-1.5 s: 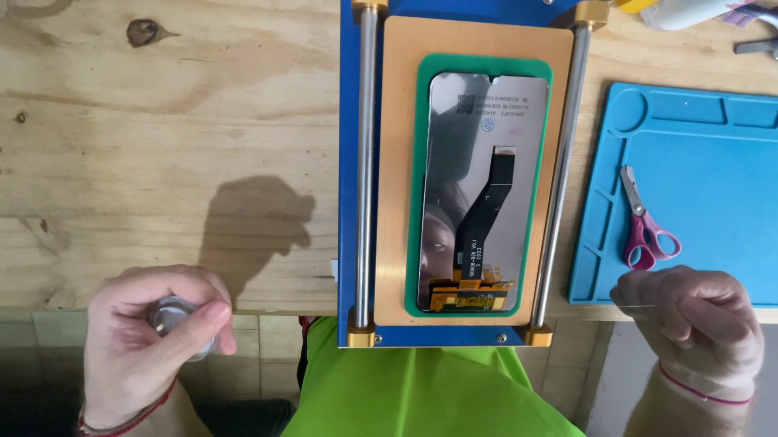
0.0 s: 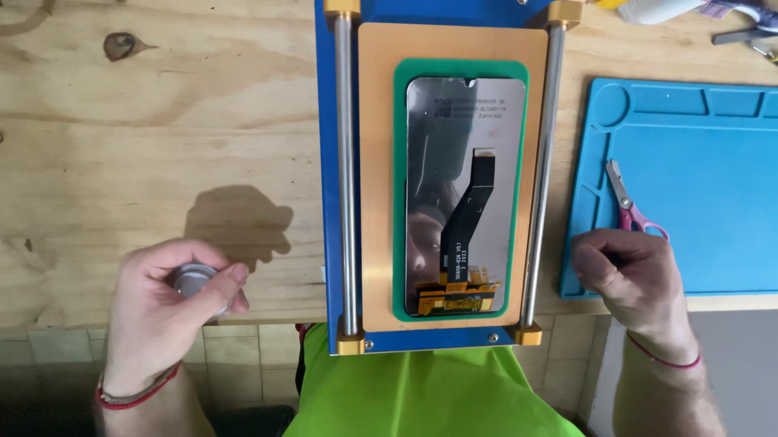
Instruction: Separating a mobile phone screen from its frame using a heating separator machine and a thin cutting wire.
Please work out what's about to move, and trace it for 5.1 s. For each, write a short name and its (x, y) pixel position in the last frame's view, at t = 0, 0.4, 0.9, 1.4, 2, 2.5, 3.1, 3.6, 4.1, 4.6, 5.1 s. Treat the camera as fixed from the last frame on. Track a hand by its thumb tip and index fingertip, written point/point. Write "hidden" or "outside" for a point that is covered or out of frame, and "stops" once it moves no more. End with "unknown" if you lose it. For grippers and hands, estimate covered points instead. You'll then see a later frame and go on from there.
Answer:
small round spool of cutting wire: (198, 286) (187, 272) (206, 271) (205, 241) (172, 230) (238, 254) (195, 205) (185, 195) (236, 219) (161, 165) (210, 195)
left hand: (249, 271)/(234, 286) (235, 256)/(223, 271) (249, 254)/(236, 272) (252, 226)/(239, 239) (198, 207)/(192, 216) (263, 247)/(264, 262) (244, 196)/(233, 205) (223, 168)/(208, 181) (289, 211)/(275, 221) (209, 141)/(197, 161) (257, 176)/(241, 190)
right hand: (581, 251)/(584, 275) (566, 249)/(572, 272) (565, 222)/(573, 249) (588, 232)/(571, 250) (569, 245)/(565, 257) (604, 181)/(604, 204) (579, 211)/(574, 228) (573, 213)/(571, 230) (591, 160)/(590, 182) (566, 238)/(559, 250) (586, 173)/(583, 195)

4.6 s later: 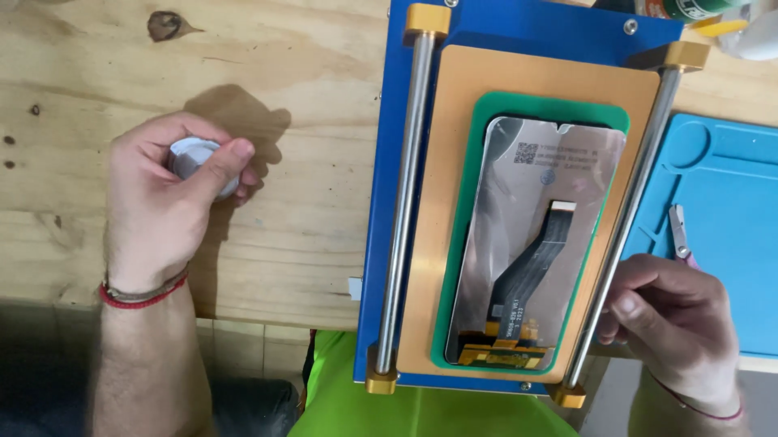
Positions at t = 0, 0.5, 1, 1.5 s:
small round spool of cutting wire: (201, 165) (250, 207) (277, 229) (205, 161)
left hand: (251, 143)/(238, 164) (300, 190)/(282, 203) (322, 232)/(314, 241) (243, 139)/(232, 157)
right hand: (618, 290)/(607, 301) (650, 222)/(642, 244) (663, 195)/(654, 219) (623, 287)/(609, 297)

